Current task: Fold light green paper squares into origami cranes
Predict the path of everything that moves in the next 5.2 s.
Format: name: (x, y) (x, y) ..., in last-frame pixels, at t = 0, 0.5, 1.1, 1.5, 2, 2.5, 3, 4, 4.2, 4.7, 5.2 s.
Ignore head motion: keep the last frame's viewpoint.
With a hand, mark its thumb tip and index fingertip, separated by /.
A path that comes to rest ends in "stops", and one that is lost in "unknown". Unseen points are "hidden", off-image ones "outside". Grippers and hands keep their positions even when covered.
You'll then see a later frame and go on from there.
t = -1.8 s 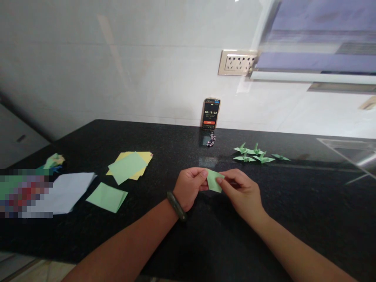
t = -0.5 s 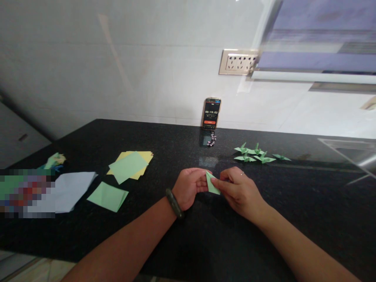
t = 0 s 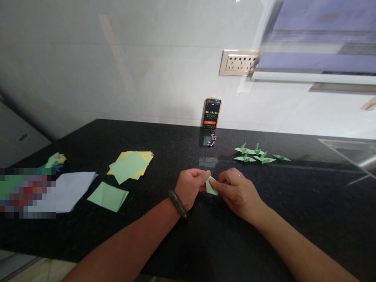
partly folded light green origami paper: (211, 186) (210, 186) (213, 193) (211, 189) (214, 193) (214, 194) (212, 188) (214, 174) (214, 175) (210, 180) (209, 183)
left hand: (214, 172)/(212, 178) (211, 170)/(210, 177) (215, 175)/(216, 183) (211, 172)/(211, 182) (218, 179)/(214, 184) (214, 174)/(214, 187) (215, 175)/(211, 185) (216, 177)/(214, 179) stops
right hand: (217, 186)/(209, 183) (219, 181)/(215, 181) (210, 185)/(211, 197) (211, 187)/(212, 197) (210, 188)/(217, 198) (210, 190)/(215, 199) (211, 185)/(216, 196) (218, 176)/(218, 181) (218, 175)/(218, 181) (215, 188)/(213, 179) (217, 191)/(208, 189)

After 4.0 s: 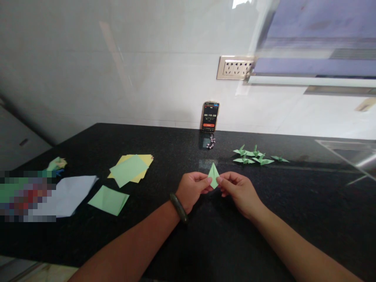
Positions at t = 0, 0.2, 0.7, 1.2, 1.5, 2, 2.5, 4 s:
partly folded light green origami paper: (213, 176) (214, 177) (210, 182) stops
right hand: (217, 178)/(217, 183) (217, 177)/(218, 182) (215, 190)/(212, 181) (216, 192)/(208, 190) (216, 193)/(209, 191) (214, 194)/(210, 196) (213, 193)/(211, 193) (209, 213)/(204, 198)

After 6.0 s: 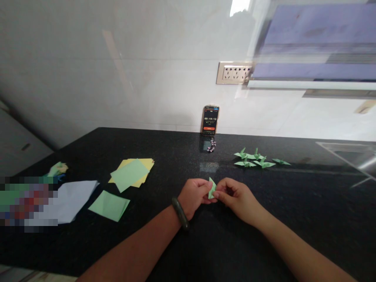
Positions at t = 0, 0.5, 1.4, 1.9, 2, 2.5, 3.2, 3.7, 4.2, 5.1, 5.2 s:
partly folded light green origami paper: (211, 188) (210, 188) (214, 181) (220, 189) (219, 190) (219, 195) (218, 192) (218, 194) (218, 196) (216, 193) (216, 192)
left hand: (215, 183)/(217, 192) (215, 184)/(216, 190) (219, 188)/(212, 185) (219, 185)/(216, 185) (219, 186)/(216, 184) (218, 187)/(217, 187) (220, 184)/(216, 188) (219, 187)/(218, 191) (220, 189)/(219, 193) (217, 184)/(215, 189) (216, 183)/(215, 188)
right hand: (214, 192)/(217, 193) (215, 193)/(215, 193) (217, 188)/(219, 189) (220, 182)/(222, 185) (219, 184)/(220, 185) (221, 188)/(220, 189) (223, 187)/(218, 184) (217, 190)/(220, 194) (220, 192)/(224, 198) (219, 186)/(218, 194) (219, 187)/(216, 193)

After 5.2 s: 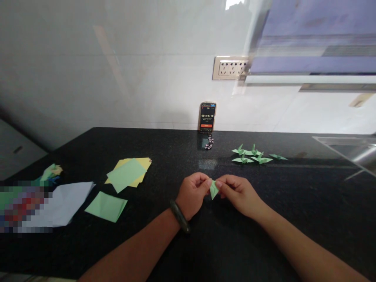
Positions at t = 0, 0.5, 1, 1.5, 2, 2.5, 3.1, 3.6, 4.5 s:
left hand: (214, 180)/(212, 185) (222, 189)/(217, 185) (223, 190)/(220, 189) (213, 178)/(212, 181) (212, 175)/(213, 185) (217, 183)/(214, 182) (215, 184)/(211, 182) (214, 182)/(213, 180) (218, 183)/(214, 186)
right hand: (216, 184)/(214, 190) (217, 182)/(214, 182) (218, 180)/(219, 186) (215, 184)/(219, 193) (219, 183)/(218, 186) (216, 184)/(214, 183) (216, 184)/(213, 181) (219, 184)/(218, 186) (213, 186)/(214, 187)

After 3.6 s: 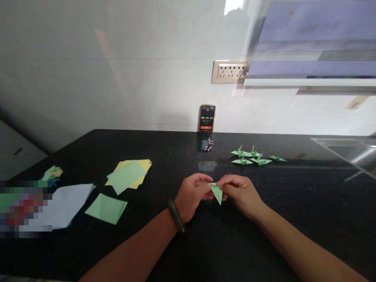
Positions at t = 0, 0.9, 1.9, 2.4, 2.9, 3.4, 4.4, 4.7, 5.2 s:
partly folded light green origami paper: (217, 192) (215, 190) (216, 191) (217, 193) (212, 185) (215, 191) (214, 194) (214, 188) (216, 193)
left hand: (214, 184)/(213, 182) (217, 185)/(214, 188) (215, 184)/(216, 187) (215, 185)/(215, 193) (209, 177)/(208, 184) (215, 184)/(213, 187) (212, 185)/(215, 190) (213, 182)/(214, 186) (216, 187)/(216, 192)
right hand: (219, 186)/(217, 187) (213, 187)/(214, 189) (218, 183)/(218, 190) (214, 189)/(219, 200) (237, 165)/(236, 175) (212, 189)/(219, 201) (215, 188)/(216, 195) (213, 190)/(221, 197) (213, 192)/(224, 201)

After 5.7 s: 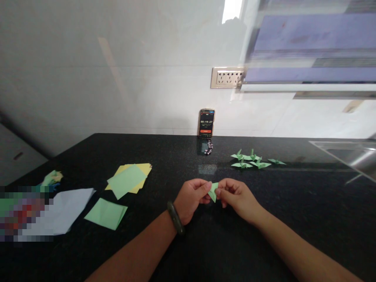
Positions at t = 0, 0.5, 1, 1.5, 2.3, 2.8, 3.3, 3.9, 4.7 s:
partly folded light green origami paper: (213, 191) (212, 191) (212, 186) (211, 183) (213, 186) (214, 184) (213, 186) (211, 185) (215, 185)
right hand: (215, 189)/(217, 193) (219, 185)/(217, 188) (218, 186)/(219, 195) (212, 196)/(217, 204) (217, 185)/(215, 186) (217, 184)/(219, 191) (217, 186)/(216, 193) stops

